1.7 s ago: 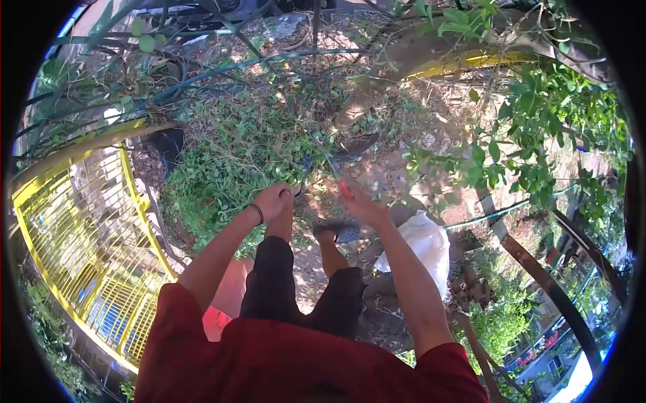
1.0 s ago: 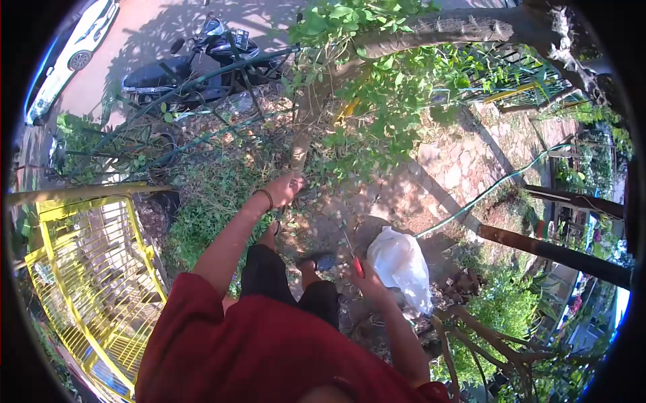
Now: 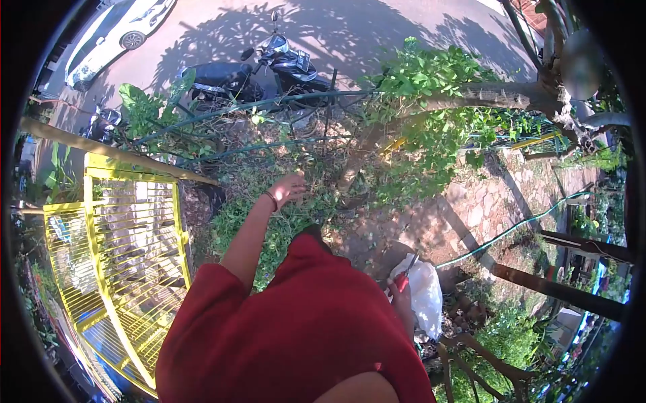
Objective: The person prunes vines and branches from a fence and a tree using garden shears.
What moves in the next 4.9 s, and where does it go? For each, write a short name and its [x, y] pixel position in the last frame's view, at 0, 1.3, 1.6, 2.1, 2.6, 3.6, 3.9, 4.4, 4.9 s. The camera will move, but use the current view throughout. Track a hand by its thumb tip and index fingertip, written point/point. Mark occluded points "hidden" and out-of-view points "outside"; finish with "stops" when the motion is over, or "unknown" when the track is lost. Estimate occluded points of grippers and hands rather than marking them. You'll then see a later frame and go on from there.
red-handled garden shears: [405, 277] [401, 267] [397, 259] [402, 262] [393, 262] [393, 269] [385, 264] [386, 258] [385, 252]
left hand: [302, 175]/[302, 176] [270, 212]/[271, 207] [271, 208]/[273, 207] [248, 123]/[260, 118] [271, 180]/[268, 186] [260, 130]/[255, 138] [256, 145]/[252, 148] [269, 246]/[263, 251] [241, 119]/[243, 116]
right hand: [389, 283]/[393, 281] [385, 266]/[387, 267] [385, 262]/[388, 263] [390, 269]/[392, 270] [380, 268]/[384, 268] [383, 275]/[384, 277] [373, 270]/[375, 273] [376, 265]/[378, 268] [374, 258]/[377, 260]

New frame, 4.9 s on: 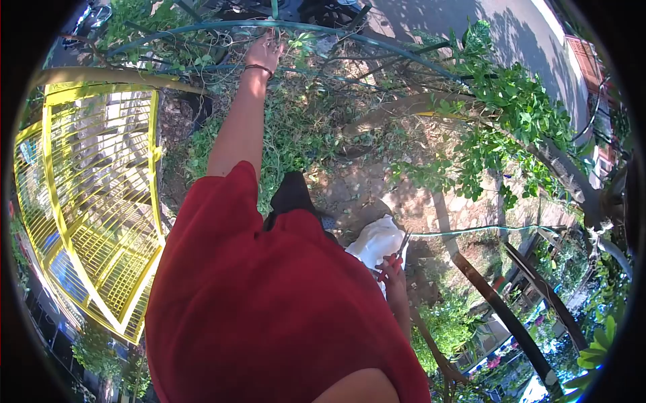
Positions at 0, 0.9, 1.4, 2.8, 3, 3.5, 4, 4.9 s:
red-handled garden shears: [398, 256] [399, 244] [395, 249] [400, 248] [399, 245] [390, 232] [391, 233] [351, 193]
tangle of dry vine stems: hidden hidden [227, 44] [223, 44] [223, 50] [226, 50] [223, 48] [216, 107]
left hand: [267, 35]/[270, 31] [230, 110]/[232, 109] [232, 44]/[219, 44] [223, 44]/[217, 46] [224, 50]/[219, 49] [226, 54]/[224, 52] [206, 54]/[207, 63] [206, 125]/[208, 137]
right hand: [387, 262]/[386, 258] [388, 250]/[389, 245] [383, 256]/[384, 251] [386, 252]/[387, 250] [386, 252]/[386, 250] [379, 240]/[379, 237] [377, 243]/[381, 239] [344, 202]/[353, 202]

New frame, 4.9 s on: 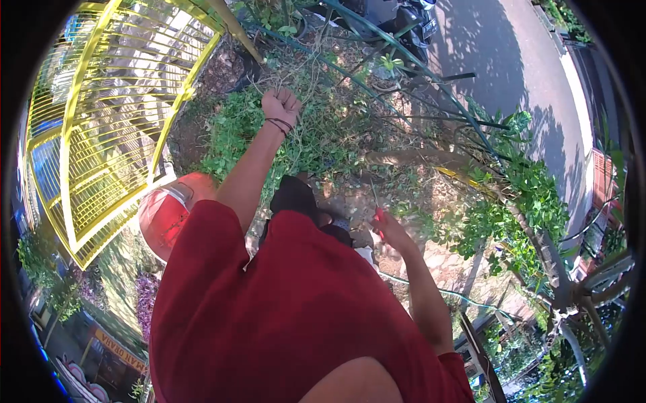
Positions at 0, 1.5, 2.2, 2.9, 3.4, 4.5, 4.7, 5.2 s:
red-handled garden shears: [378, 212] [329, 56] [350, 172] [370, 187] [374, 190] [381, 230] [383, 238] [383, 267]
tangle of dry vine stems: [298, 79] [286, 97] [298, 108] hidden hidden hidden hidden hidden
left hand: [278, 89]/[276, 101] [264, 110]/[263, 119] [285, 105]/[276, 92] [327, 37]/[318, 39] [308, 130]/[299, 129] [361, 108]/[356, 102] [368, 127]/[364, 109] [478, 77]/[455, 57]
right hand: [371, 217]/[375, 220] [322, 63]/[343, 70] [346, 181]/[354, 174] [363, 192]/[372, 189] [366, 195]/[376, 190] [375, 234]/[383, 230] [376, 245]/[382, 244] [374, 272]/[379, 272]

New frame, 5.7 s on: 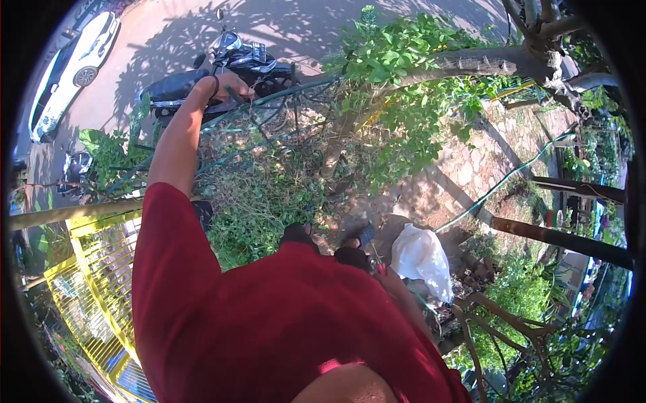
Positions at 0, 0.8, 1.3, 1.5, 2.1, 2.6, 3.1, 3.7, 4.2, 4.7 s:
red-handled garden shears: [381, 266] [389, 256] [388, 280] [385, 286] [425, 257] [460, 259] [459, 242] [482, 233] [513, 195] [518, 169]
leafy green vine bunch: [404, 91] [404, 91] [404, 91] [404, 91] [404, 91] [404, 91] [404, 91] [432, 102] [533, 114] [472, 121]
left hand: [252, 91]/[249, 97] [248, 195]/[243, 187] [336, 217]/[334, 207] [346, 220]/[344, 209] [347, 237]/[339, 235] [413, 244]/[407, 238] [457, 112]/[451, 93] [458, 61]/[460, 66] [569, 137]/[565, 139] [507, 165]/[490, 165]
right hand: [373, 274]/[383, 270] [381, 264]/[393, 259] [381, 282]/[384, 284] [378, 287]/[381, 287] [423, 265]/[426, 264] [455, 266]/[457, 263] [457, 248]/[456, 249] [482, 233]/[476, 241] [513, 196]/[509, 199] [518, 173]/[513, 174]

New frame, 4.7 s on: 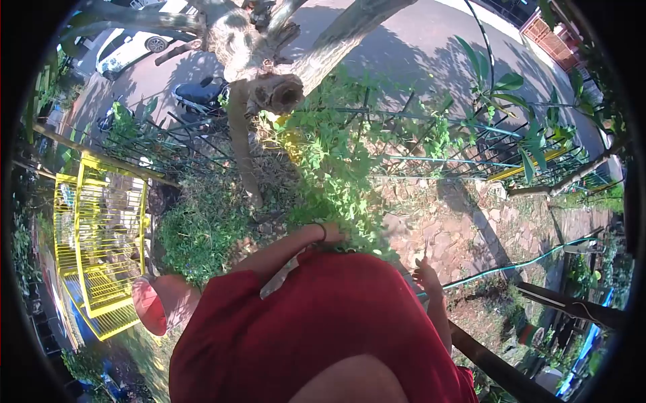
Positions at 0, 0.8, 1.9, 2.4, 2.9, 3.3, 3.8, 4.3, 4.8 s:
red-handled garden shears: [424, 258] [407, 265] [408, 280] [404, 278] [399, 276] [399, 234] [413, 266] stops
leafy green vine bunch: [338, 176] [329, 190] [336, 182] [347, 176] [333, 176] [314, 206] [294, 182] [294, 182] [329, 174]
left hand: [353, 237]/[340, 233] [267, 124]/[269, 127] [316, 165]/[312, 160] [339, 105]/[335, 109] [361, 210]/[349, 218] [285, 216]/[284, 221] [257, 142]/[249, 125] [315, 100]/[318, 108] [300, 127]/[307, 138]
right hand: [417, 262]/[416, 263] [399, 270]/[407, 272] [398, 286]/[405, 289] [396, 295]/[405, 298] [390, 280]/[402, 280] [394, 241]/[405, 246] [405, 273]/[414, 275] [401, 282]/[412, 282] [403, 275]/[412, 274]

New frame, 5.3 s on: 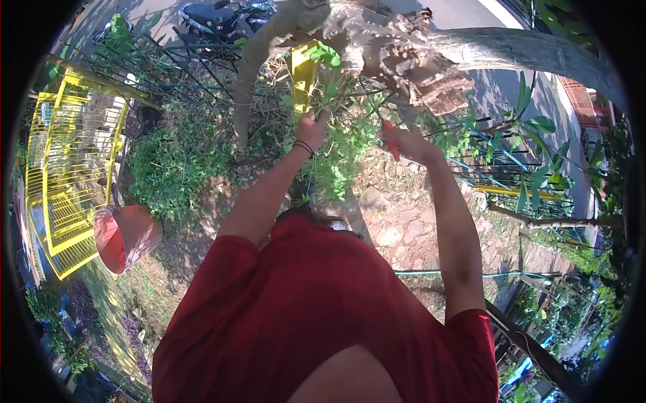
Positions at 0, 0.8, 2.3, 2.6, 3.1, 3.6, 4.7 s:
red-handled garden shears: [388, 131] [362, 103] [374, 90] [349, 84] [351, 131] [368, 169] [384, 223]
leafy green vine bunch: [338, 141] [301, 123] [294, 120] [290, 116] [293, 139] [283, 176] [261, 135]
left hand: [326, 109]/[322, 119] [314, 126]/[312, 121] [302, 128]/[298, 120] [301, 129]/[299, 123] [290, 180]/[288, 172] [233, 272]/[231, 271] [342, 75]/[342, 79]
right hand: [381, 132]/[393, 152] [359, 106]/[370, 108] [373, 99]/[378, 98] [349, 92]/[350, 81] [349, 136]/[350, 137] [365, 178]/[373, 173] [376, 234]/[382, 236]

